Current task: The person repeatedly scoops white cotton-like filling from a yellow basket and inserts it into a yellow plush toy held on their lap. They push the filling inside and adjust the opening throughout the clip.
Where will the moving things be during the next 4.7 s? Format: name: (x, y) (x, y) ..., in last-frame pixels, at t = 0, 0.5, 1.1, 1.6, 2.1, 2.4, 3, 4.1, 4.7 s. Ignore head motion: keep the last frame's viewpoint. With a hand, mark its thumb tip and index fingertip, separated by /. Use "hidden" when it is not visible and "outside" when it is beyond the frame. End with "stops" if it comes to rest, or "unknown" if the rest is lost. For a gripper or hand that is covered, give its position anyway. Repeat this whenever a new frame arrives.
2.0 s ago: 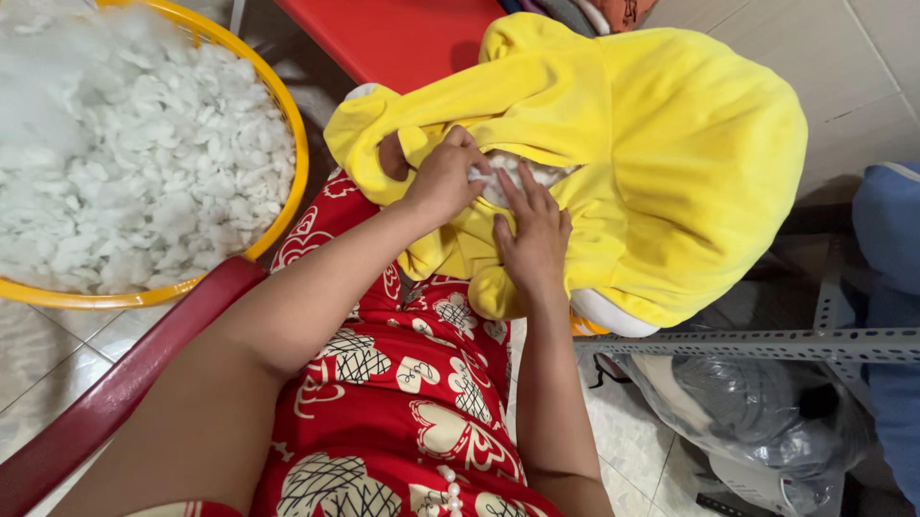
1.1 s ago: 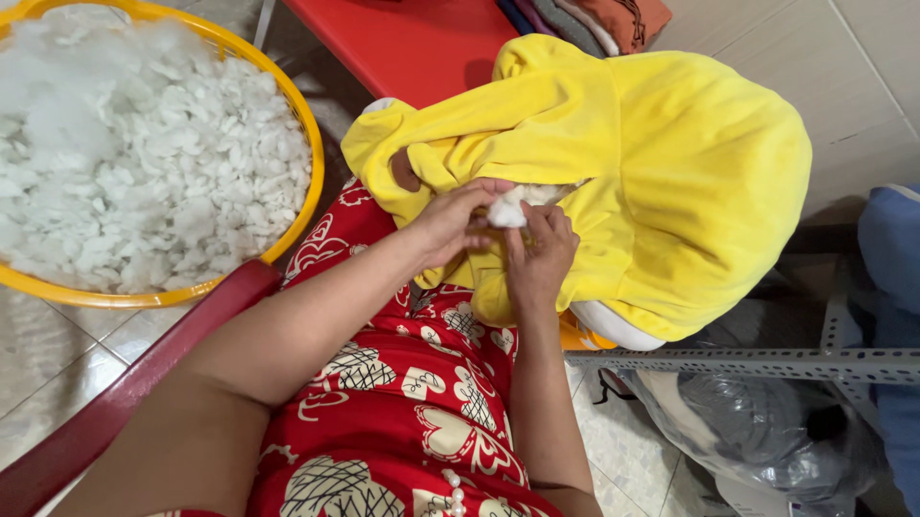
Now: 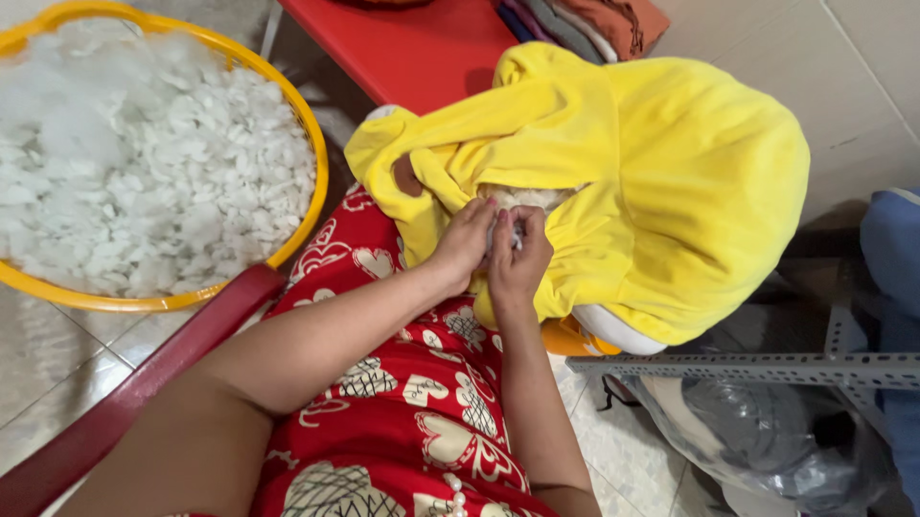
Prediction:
handful of white stuffing: (509, 234) (428, 163) (315, 174) hidden hidden hidden hidden hidden hidden
left hand: (489, 202)/(504, 215) (399, 153)/(415, 156) (289, 138)/(312, 165) (158, 222)/(197, 213) (184, 168)/(175, 166) (224, 161)/(170, 143) (256, 201)/(240, 181) (468, 181)/(483, 161) (528, 223)/(534, 177)
right hand: (502, 209)/(509, 216) (398, 145)/(406, 142) (307, 157)/(309, 174) (276, 132)/(274, 150) (262, 125)/(269, 138) (298, 179)/(289, 174) (315, 236)/(298, 214) (522, 192)/(526, 191) (566, 213)/(567, 209)

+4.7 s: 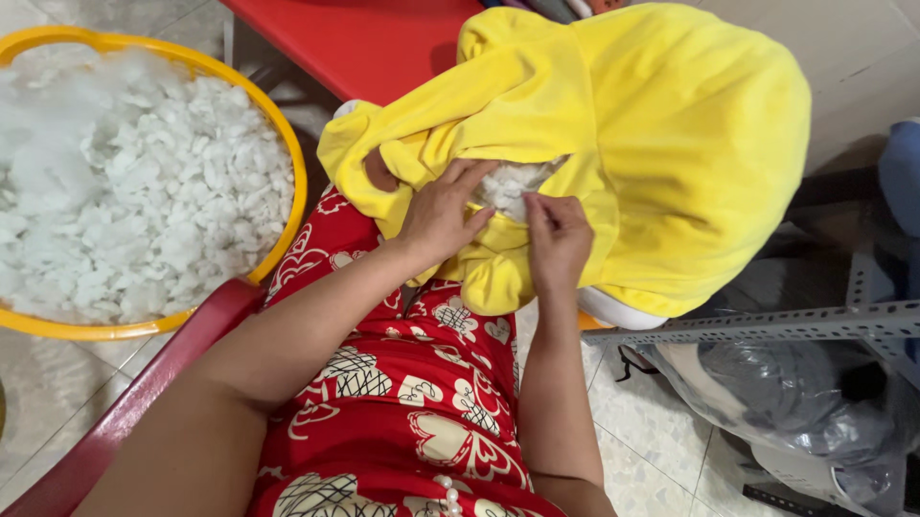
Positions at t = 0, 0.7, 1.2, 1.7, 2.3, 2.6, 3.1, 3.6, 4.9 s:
small white stuffing tuft: hidden (489, 177) (482, 173) (369, 116) (122, 195) hidden hidden hidden hidden
left hand: (490, 213)/(491, 163) (484, 177)/(484, 170) (471, 171)/(476, 167) (361, 120)/(365, 113) (132, 188)/(119, 185) (197, 224)/(136, 186) (150, 185)/(117, 166) (428, 231)/(431, 215) (450, 208)/(444, 150)
right hand: (528, 200)/(530, 194) (525, 207)/(531, 199) (493, 206)/(517, 168) (500, 198)/(507, 183) (510, 192)/(514, 164) (503, 198)/(511, 166) (526, 197)/(535, 172) (496, 200)/(506, 179) (492, 167)/(493, 145)

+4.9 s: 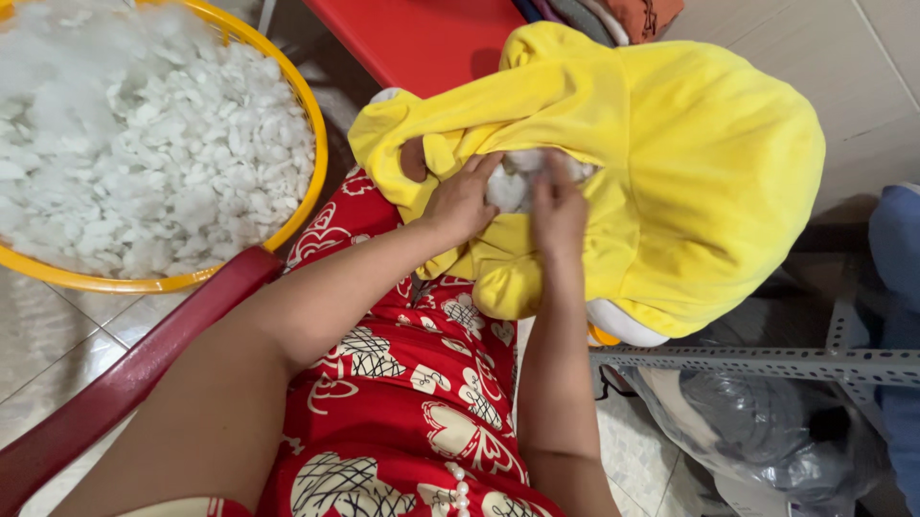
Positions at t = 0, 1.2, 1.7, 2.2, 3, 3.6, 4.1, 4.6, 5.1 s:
yellow plush toy: (621, 181) (620, 184) (632, 190) (573, 195) (596, 198) (597, 195) (593, 189) (644, 186) (639, 190)
small white stuffing tuft: hidden (500, 180) (417, 113) (124, 183) hidden hidden hidden hidden hidden
left hand: (492, 213)/(494, 156) (483, 175)/(480, 169) (407, 107)/(403, 101) (112, 187)/(122, 177) (157, 225)/(139, 177) (192, 226)/(172, 191) (205, 225)/(187, 191) (262, 149)/(251, 141) (522, 204)/(527, 192)
right hand: (542, 179)/(544, 158) (530, 196)/(537, 192) (541, 200)/(551, 193) (554, 203)/(557, 178) (561, 211)/(568, 186) (560, 214)/(566, 190) (560, 217)/(564, 194) (586, 231)/(596, 213) (562, 239)/(581, 212)

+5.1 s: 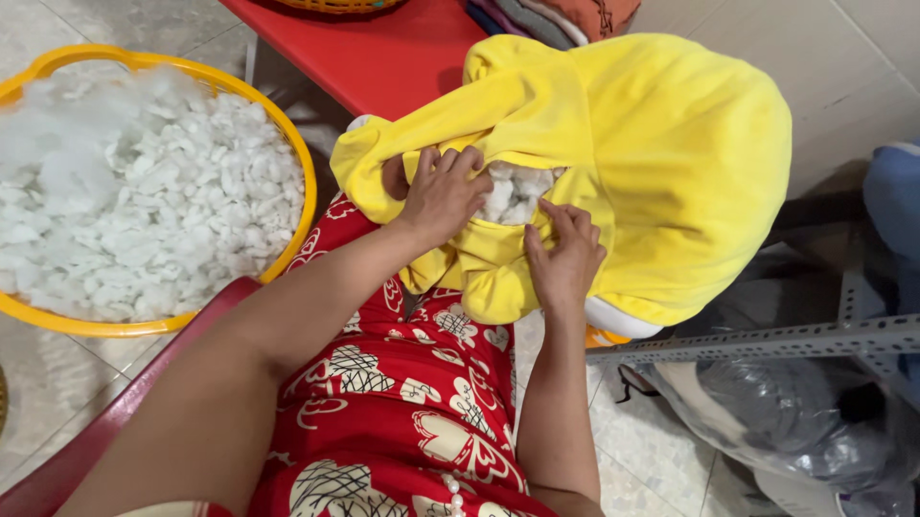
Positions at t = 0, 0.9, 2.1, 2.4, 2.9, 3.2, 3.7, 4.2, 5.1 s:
white stuffing clump: (506, 198) (502, 207) (545, 212) (520, 210) (486, 216) (484, 222) (537, 220) (519, 216) (485, 215)
small white stuffing tuft: hidden hidden (426, 182) (462, 202) (436, 193) (422, 188) (400, 180) (125, 169) hidden
left hand: (485, 202)/(488, 190) (486, 196)/(484, 184) (430, 182)/(429, 171) (485, 218)/(482, 196) (485, 228)/(484, 216) (476, 224)/(477, 221) (401, 179)/(404, 171) (136, 182)/(112, 165) (306, 155)/(294, 139)
right hand: (527, 232)/(542, 204) (494, 230)/(506, 183) (539, 215)/(542, 209) (511, 212)/(518, 207) (492, 225)/(497, 202) (487, 227)/(490, 208) (542, 222)/(542, 207) (517, 215)/(516, 199) (485, 227)/(494, 198)

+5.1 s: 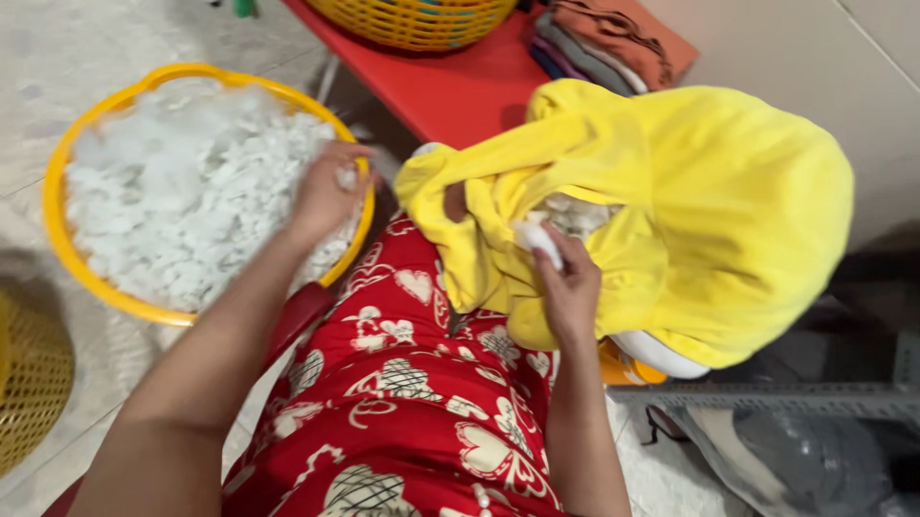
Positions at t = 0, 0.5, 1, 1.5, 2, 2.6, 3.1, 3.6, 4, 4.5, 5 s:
white stuffing clump: (538, 241) (523, 254) (496, 254) (510, 242) (361, 158) hidden hidden hidden hidden hidden hidden
left hand: (378, 173)/(368, 158) (520, 253)/(523, 245) (491, 240)/(488, 237) (479, 248)/(485, 234) (366, 160)/(363, 144) (249, 253)/(256, 249) (249, 250)/(242, 242) (284, 231)/(296, 249) (289, 243)/(298, 250) (275, 174)/(253, 167) (326, 235)/(304, 207)
right hand: (538, 253)/(548, 226) (519, 261)/(536, 253) (505, 266)/(516, 269) (517, 255)/(527, 228) (449, 284)/(454, 234) (441, 293)/(441, 249) (446, 299)/(445, 256) (448, 306)/(445, 263) (447, 296)/(443, 258) (444, 302)/(440, 263) (445, 294)/(445, 258)

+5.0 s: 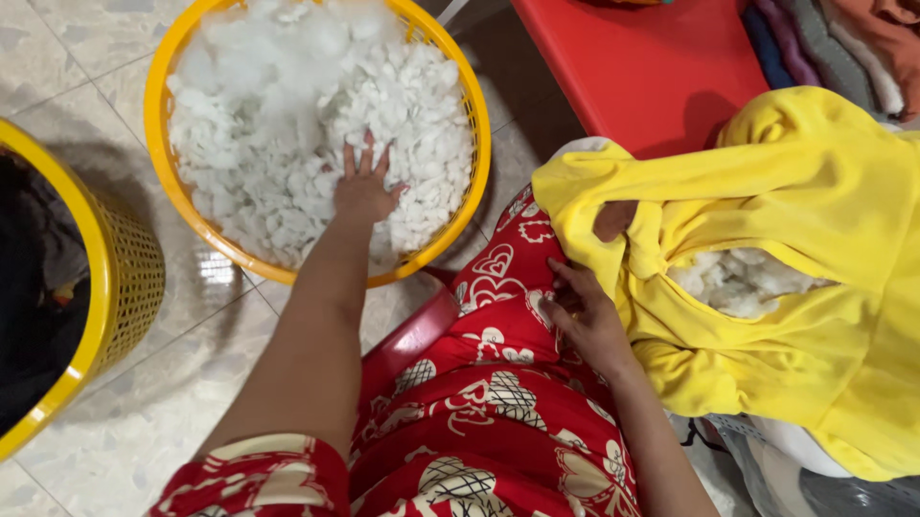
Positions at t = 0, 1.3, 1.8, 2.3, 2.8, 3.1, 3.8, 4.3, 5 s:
yellow plush toy: (769, 280) (826, 275) (818, 289) stops
white stuffing wisp: hidden (705, 309) (719, 302) (696, 308) (711, 313) (605, 304) (621, 300) (564, 194) hidden
small white stuffing tuft: hidden hidden hidden hidden (600, 206) (389, 118) hidden hidden hidden
left hand: (405, 187)/(385, 148) (687, 296)/(703, 271) (675, 284)/(679, 275) (669, 290)/(671, 290) (591, 204)/(593, 199) (397, 118)/(390, 110) (578, 256)/(587, 232) (550, 207)/(548, 205) (344, 148)/(293, 139)
right hand: (542, 306)/(550, 264) (705, 331)/(720, 319) (718, 334)/(769, 314) (707, 319)/(708, 314) (712, 321)/(721, 319) (612, 312)/(619, 300) (619, 313)/(650, 286) (602, 322)/(632, 282) (620, 329)/(638, 297)

